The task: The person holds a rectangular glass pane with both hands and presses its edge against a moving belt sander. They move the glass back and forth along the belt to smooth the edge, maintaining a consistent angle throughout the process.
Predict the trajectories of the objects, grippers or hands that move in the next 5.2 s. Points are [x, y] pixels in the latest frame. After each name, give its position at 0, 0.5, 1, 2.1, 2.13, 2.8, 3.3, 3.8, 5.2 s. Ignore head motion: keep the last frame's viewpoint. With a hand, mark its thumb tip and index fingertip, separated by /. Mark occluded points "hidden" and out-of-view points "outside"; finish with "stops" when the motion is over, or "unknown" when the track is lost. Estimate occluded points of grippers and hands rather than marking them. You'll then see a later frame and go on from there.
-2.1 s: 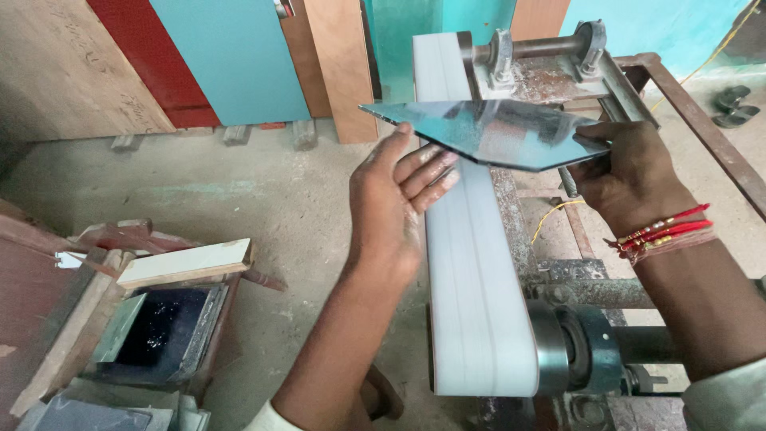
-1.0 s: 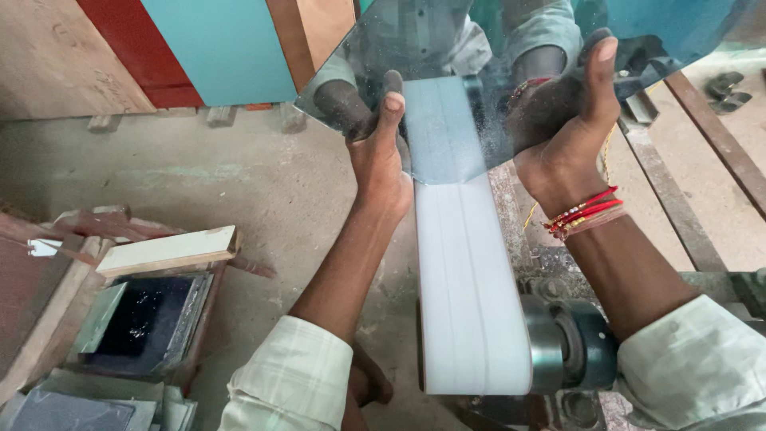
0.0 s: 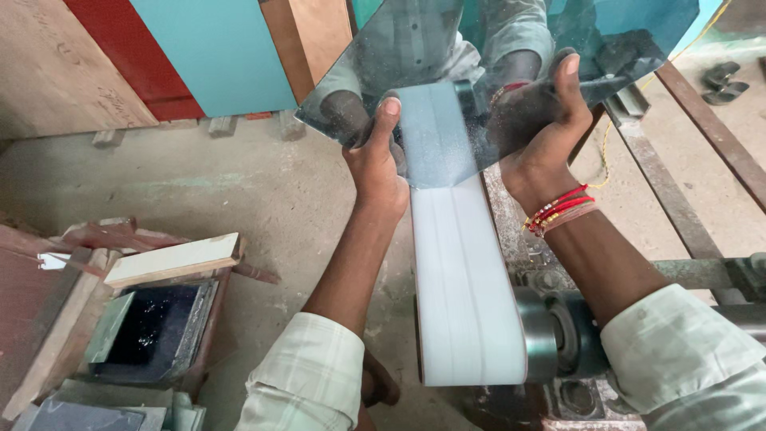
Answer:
tinted glass pane: [491, 69] [488, 72] [489, 72] [489, 74] [489, 74] [488, 74] [490, 75] [492, 72] [432, 66]
right hand: [580, 61]/[534, 65] [579, 61]/[536, 75] [585, 64]/[539, 94] [583, 58]/[547, 64] [583, 58]/[547, 65] [581, 60]/[541, 64] [587, 61]/[545, 67] [589, 58]/[554, 55] [475, 111]/[496, 80]

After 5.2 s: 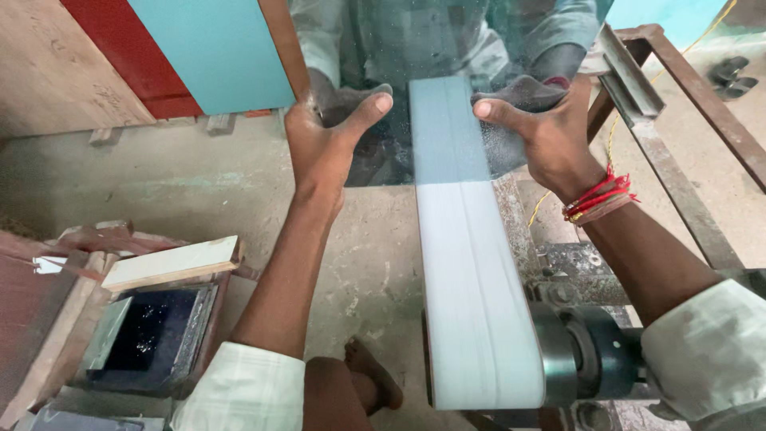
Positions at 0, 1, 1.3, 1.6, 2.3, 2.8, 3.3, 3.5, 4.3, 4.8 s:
tinted glass pane: [437, 62] [430, 76] [432, 73] [426, 73] [422, 69] stops
left hand: [386, 100]/[376, 93] [397, 115]/[384, 112] [402, 110]/[384, 118] [401, 105]/[383, 114] [394, 105]/[377, 116] [390, 108]/[372, 121] [392, 104]/[356, 110] [392, 106]/[365, 109] [396, 101]/[382, 104] [392, 105]/[369, 111]
right hand: [481, 109]/[502, 77] [471, 116]/[487, 101] [474, 114]/[485, 106] [475, 105]/[512, 77] [469, 106]/[508, 81] [461, 109]/[491, 88] [465, 109]/[472, 97] [461, 108]/[473, 97] [462, 107]/[471, 102] [461, 107]/[475, 112]

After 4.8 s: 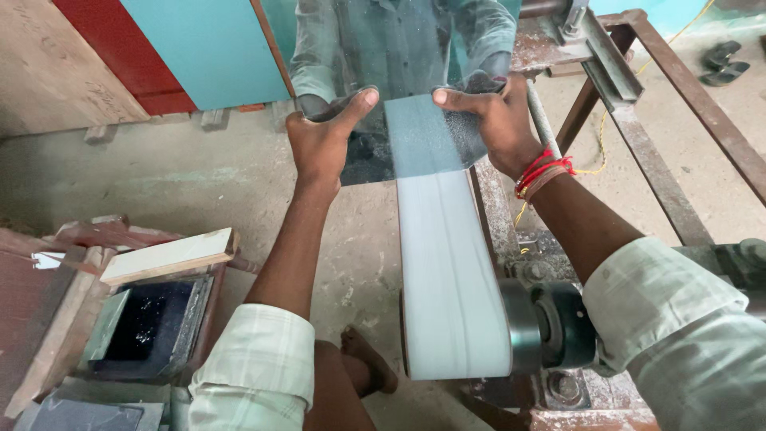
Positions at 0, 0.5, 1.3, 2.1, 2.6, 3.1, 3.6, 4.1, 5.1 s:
tinted glass pane: [395, 61] [394, 61] [394, 64] [396, 65] [402, 67] [409, 67] [421, 65] [430, 63] [441, 65]
left hand: [371, 97]/[350, 104] [368, 103]/[354, 109] [369, 105]/[355, 109] [373, 100]/[349, 108] [378, 95]/[364, 94] [382, 94]/[371, 93] [392, 95]/[376, 102] [398, 96]/[387, 93] [404, 94]/[397, 102]
right hand: [439, 97]/[454, 103] [438, 104]/[448, 89] [438, 104]/[448, 89] [444, 93]/[480, 77] [445, 98]/[454, 96] [453, 98]/[458, 94] [461, 97]/[467, 89] [465, 98]/[475, 84] [477, 96]/[482, 76]

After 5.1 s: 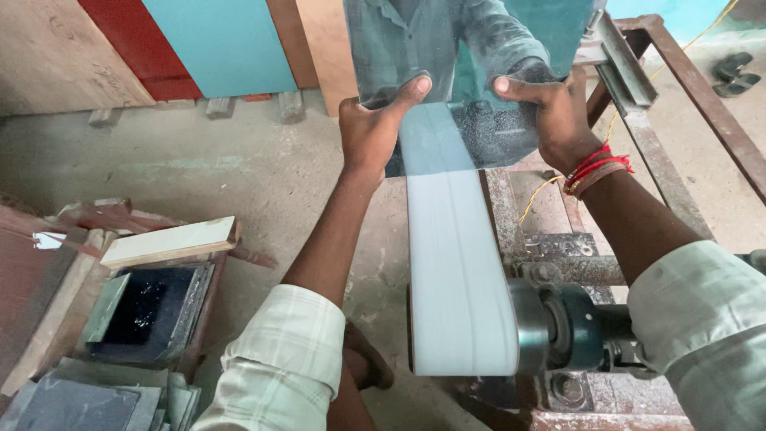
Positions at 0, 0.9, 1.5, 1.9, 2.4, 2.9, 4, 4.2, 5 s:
tinted glass pane: [464, 56] [484, 57] [501, 58] [505, 60] [509, 61] [509, 60] [512, 62] [512, 62] [521, 61]
left hand: [426, 85]/[417, 93] [441, 94]/[430, 98] [456, 86]/[447, 82] [456, 87]/[446, 90] [458, 88]/[449, 86] [461, 88]/[448, 87] [462, 89]/[453, 88] [460, 90]/[454, 86] [468, 92]/[462, 87]
right hand: [499, 90]/[505, 70] [518, 87]/[524, 59] [531, 82]/[532, 52] [538, 79]/[540, 53] [540, 81]/[547, 44] [545, 81]/[547, 39] [546, 81]/[551, 53] [545, 80]/[549, 52] [559, 83]/[571, 38]

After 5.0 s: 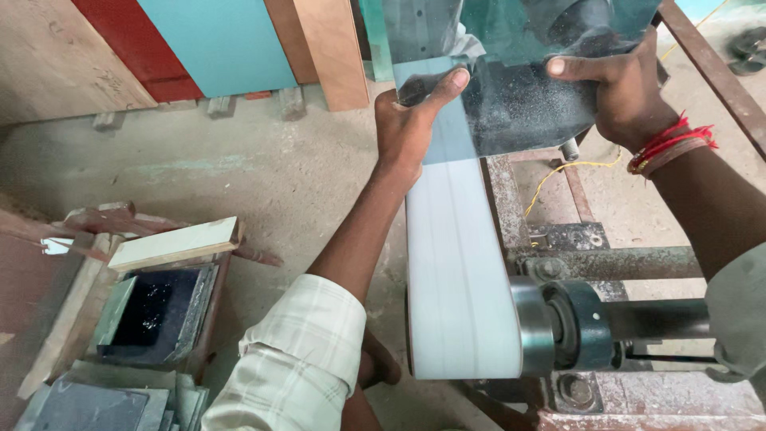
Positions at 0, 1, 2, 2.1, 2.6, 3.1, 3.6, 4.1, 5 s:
tinted glass pane: [516, 49] [478, 48] [437, 49] [435, 51] [423, 51] [431, 42] [493, 37] [510, 39] [510, 41]
left hand: [462, 83]/[456, 78] [430, 85]/[421, 90] [390, 93]/[375, 97] [386, 97]/[369, 97] [378, 96]/[357, 98] [353, 65]/[349, 47] [429, 60]/[427, 62] [446, 55]/[444, 59] [444, 54]/[445, 57]
right hand: [555, 70]/[566, 23] [518, 81]/[536, 58] [483, 80]/[491, 73] [477, 82]/[483, 80] [469, 86]/[480, 70] [480, 67]/[515, 38] [567, 34]/[559, 23] [658, 11]/outside [652, 7]/outside

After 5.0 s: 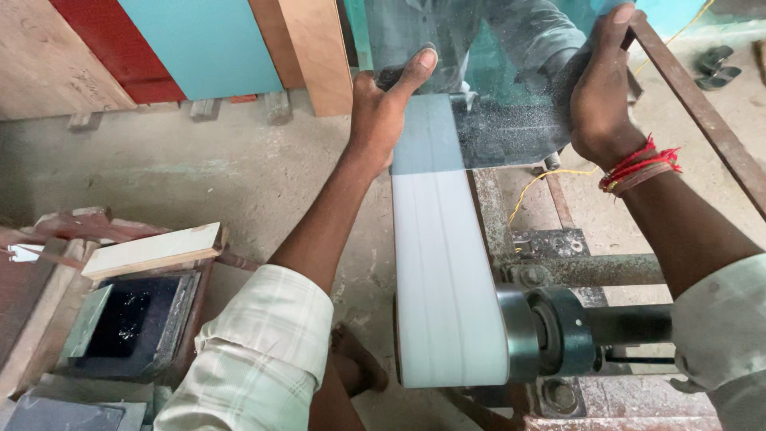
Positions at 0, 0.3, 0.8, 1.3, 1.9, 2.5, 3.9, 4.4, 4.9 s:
tinted glass pane: [493, 51] [477, 52] [420, 58] [402, 61] [439, 54] [487, 44] [508, 39] [491, 42] [430, 43]
left hand: [429, 63]/[430, 65] [416, 63]/[418, 71] [364, 78]/[346, 62] [346, 78]/[332, 62] [379, 62]/[360, 84] [428, 68]/[424, 72] [435, 68]/[437, 83] [413, 71]/[419, 76] [365, 74]/[369, 92]
right hand: [626, 23]/[613, 6] [606, 25]/[587, 0] [546, 41]/[522, 6] [518, 31]/[477, 44] [554, 33]/[522, 79] [592, 32]/[557, 82] [627, 22]/[576, 54] [608, 21]/[568, 70] [552, 31]/[524, 73]

